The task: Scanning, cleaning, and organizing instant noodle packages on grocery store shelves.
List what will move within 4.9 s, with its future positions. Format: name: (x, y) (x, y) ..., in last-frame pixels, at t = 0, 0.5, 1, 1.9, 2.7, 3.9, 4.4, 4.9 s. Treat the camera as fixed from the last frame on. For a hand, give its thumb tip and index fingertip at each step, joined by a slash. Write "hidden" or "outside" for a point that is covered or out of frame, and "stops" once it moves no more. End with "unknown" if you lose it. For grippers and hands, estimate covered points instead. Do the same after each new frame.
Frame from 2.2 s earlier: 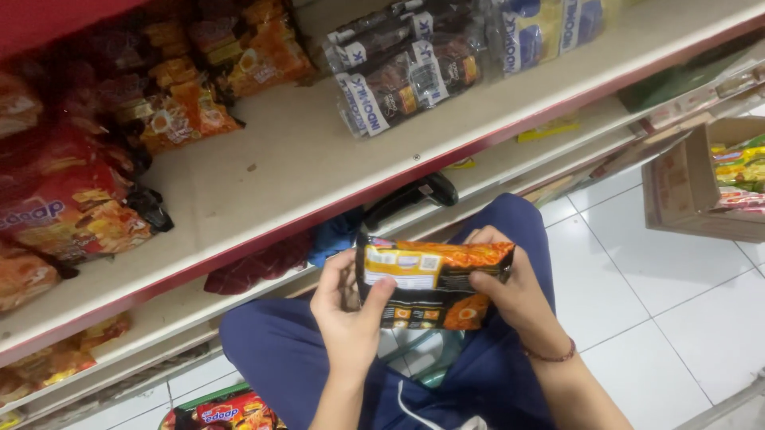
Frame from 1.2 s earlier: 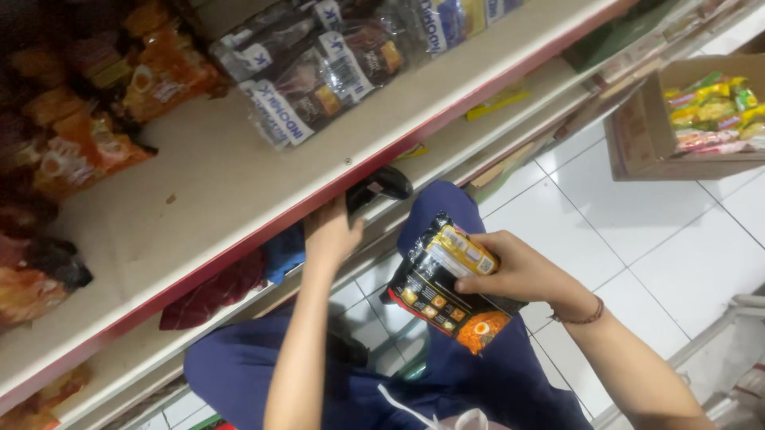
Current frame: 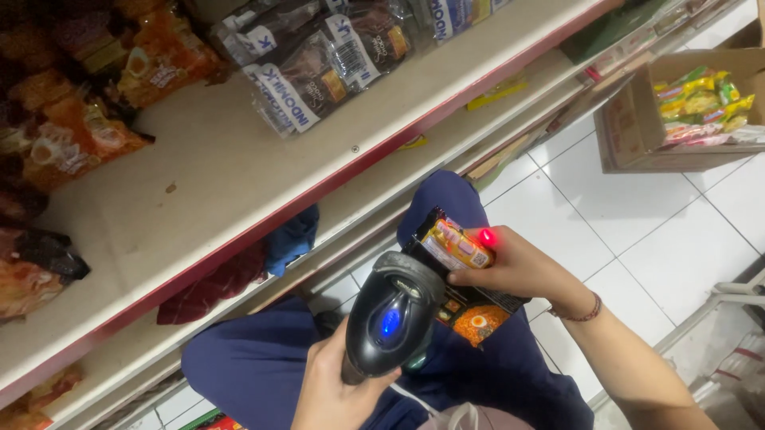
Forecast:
black and orange noodle packet: (466, 277) (456, 267) (490, 256) (224, 400) (51, 149) hidden hidden hidden
black barcode scanner: (390, 320) (347, 229) (358, 196) (325, 223) stops
left hand: (400, 366)/(386, 311) (355, 262)/(327, 227) (359, 218)/(342, 178) (256, 405)/(203, 333) (129, 143)/(71, 123) outside outside outside
right hand: (452, 283)/(444, 262) (456, 266)/(454, 245) (481, 221)/(450, 209) (295, 385)/(257, 329) (195, 85)/(156, 12) unknown

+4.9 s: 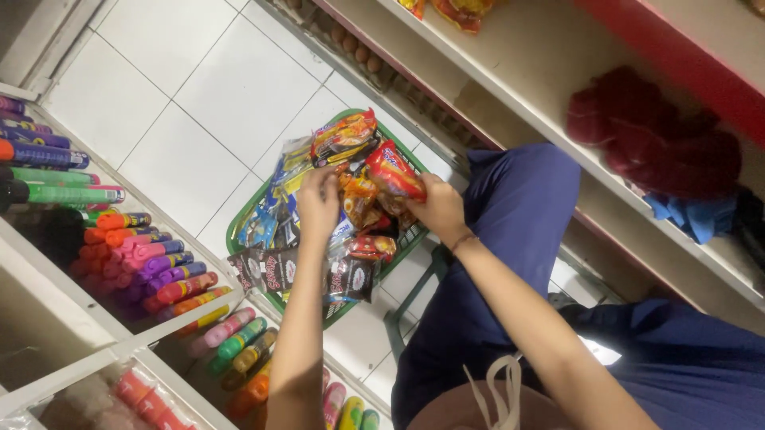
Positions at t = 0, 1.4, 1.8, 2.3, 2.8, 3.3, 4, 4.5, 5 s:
blue cloth: (693, 215) (693, 215) (693, 215) (693, 215) (693, 215) (693, 215) (647, 217) (676, 232) outside
red Sedaap noodle packet: (371, 247) (371, 247) (358, 237) (342, 224) (305, 192) (540, 270) (670, 365) (673, 326) (696, 322)
red Sedaap noodle packet: (396, 174) (414, 172) (410, 172) (385, 219) (373, 225) (395, 239) (447, 270) stops
left hand: (340, 178)/(343, 170) (404, 226)/(400, 221) (386, 225)/(385, 218) (299, 219)/(298, 214) (271, 191)/(273, 190) (539, 267)/(553, 241) (633, 210)/(638, 171) (672, 248)/(669, 206) (749, 309)/outside
right hand: (408, 200)/(417, 178) (416, 192)/(431, 185) (415, 192)/(430, 183) (390, 246)/(389, 212) (388, 230)/(388, 203) (501, 291)/(514, 249) (693, 382)/(673, 354) (704, 344)/(689, 319) (723, 351)/(708, 332)

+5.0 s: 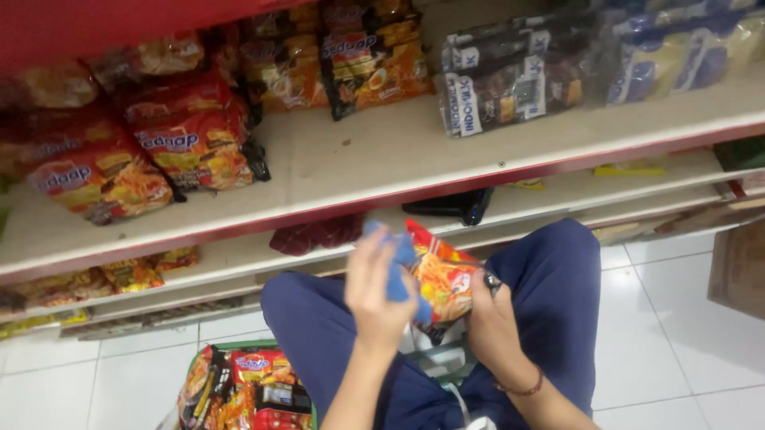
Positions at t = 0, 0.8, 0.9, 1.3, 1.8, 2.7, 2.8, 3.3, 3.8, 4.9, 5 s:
blue cloth: (397, 269) (445, 298) (420, 308) (484, 240) (449, 294) (473, 290) (492, 276) (529, 248) (487, 324) (401, 219) (392, 223)
red Sedaap noodle packet: (442, 281) (462, 270) (485, 258) (492, 281) (537, 248) (493, 265) (504, 277) (473, 300) (524, 273) (516, 294) (512, 297)
left hand: (406, 272)/(397, 242) (449, 325)/(459, 289) (430, 329)/(436, 296) (493, 272)/(487, 232) (440, 306)/(443, 281) (464, 330)/(478, 291) (488, 323)/(492, 267) (488, 280)/(485, 241) (453, 373)/(489, 336) (409, 232)/(390, 195) (355, 215)/(330, 204)
right hand: (477, 280)/(469, 271) (530, 254)/(477, 236) (564, 245)/(501, 223) (509, 270)/(462, 257) (633, 256)/(573, 218) (526, 260)/(497, 255) (513, 273)/(479, 272) (502, 284)/(469, 271) (595, 256)/(547, 227) (553, 277)/(530, 265) (548, 282)/(529, 271)

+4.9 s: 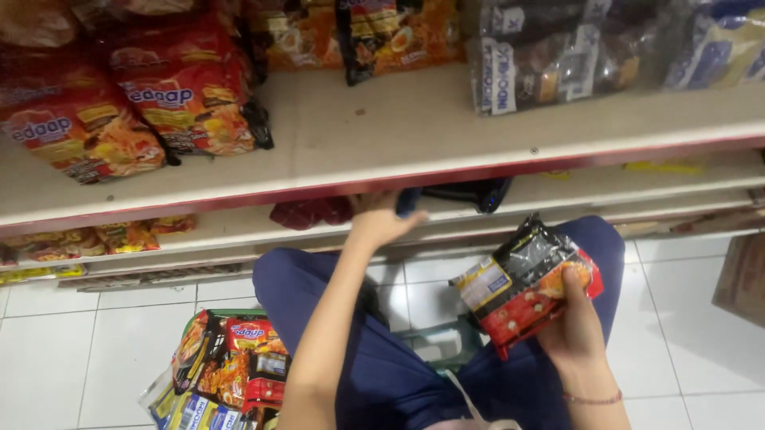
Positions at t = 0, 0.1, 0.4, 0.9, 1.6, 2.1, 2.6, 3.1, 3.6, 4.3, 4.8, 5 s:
dark red striped cloth: (311, 213) (307, 215) (314, 219) (437, 246) (432, 271) (388, 254) (504, 355) (455, 261) (410, 218) (324, 218) stops
red Sedaap noodle packet: (526, 284) (521, 286) (493, 279) (481, 287) (498, 250) (460, 255) (456, 262) (470, 282) (443, 298) (483, 260) (485, 272) (495, 275)
left hand: (416, 212)/(397, 172) (359, 192)/(334, 180) (327, 220)/(305, 198) (461, 284)/(450, 254) (450, 294)/(439, 277) (443, 308)/(398, 252) (462, 374)/(478, 358) (453, 303)/(431, 268) (411, 244)/(391, 223) (429, 266)/(440, 236) (435, 253)/(440, 223) (448, 246)/(457, 234)
right hand: (568, 268)/(543, 254) (561, 272)/(541, 260) (528, 262)/(507, 248) (494, 280)/(471, 261) (549, 250)/(498, 235) (514, 231)/(480, 222) (520, 259)/(464, 247) (475, 284)/(465, 264) (486, 283)/(461, 276) (477, 284)/(498, 248) (538, 277)/(551, 216) (538, 296)/(518, 251)

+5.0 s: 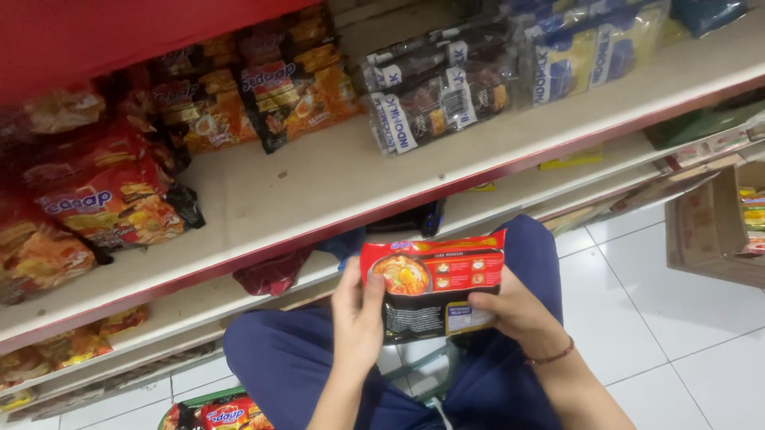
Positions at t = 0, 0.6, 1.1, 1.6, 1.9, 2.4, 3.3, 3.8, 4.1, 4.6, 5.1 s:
black barcode scanner: (412, 222) (412, 222) (418, 213) (446, 214) (466, 269) (503, 384) (386, 265) (413, 267) (404, 276) (479, 359) (487, 367)
red Sedaap noodle packet: (433, 287) (442, 266) (523, 227) (595, 211) (590, 206) (572, 208) (496, 257) (483, 266) stops
left hand: (378, 270)/(386, 258) (371, 221)/(371, 230) (399, 236)/(400, 199) (427, 235)/(430, 194) (459, 299)/(459, 262) (480, 373)/(488, 355) (436, 273)/(419, 258) (439, 270)/(423, 258) (431, 292)/(429, 296) (501, 383)/(489, 386) (503, 384)/(492, 375)
right hand: (476, 296)/(455, 259) (488, 270)/(467, 260) (571, 246)/(551, 244) (635, 256)/(615, 238) (645, 237)/(607, 225) (618, 234)/(591, 219) (536, 327)/(548, 233) (516, 309)/(515, 289) stops

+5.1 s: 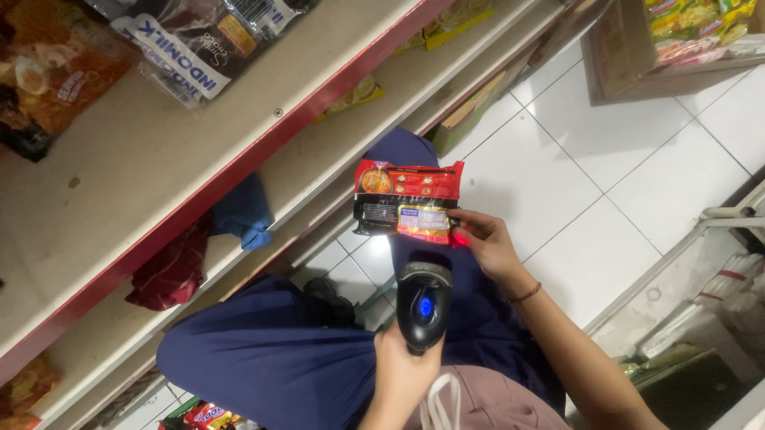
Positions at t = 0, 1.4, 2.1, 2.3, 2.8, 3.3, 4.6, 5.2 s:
black barcode scanner: (423, 308) (255, 220) stops
red Sedaap noodle packet: (408, 201) (227, 295) outside outside outside outside stops
red Sedaap noodle packet: hidden outside outside outside outside outside outside (239, 363)
left hand: (440, 321)/(428, 316) (260, 339)/(225, 298) outside outside outside outside outside (133, 425)/(150, 416)
right hand: (454, 232)/(448, 215) (313, 347)/(300, 350) outside outside outside (45, 343)/(1, 345) outside/(183, 414) (267, 293)/(265, 297)

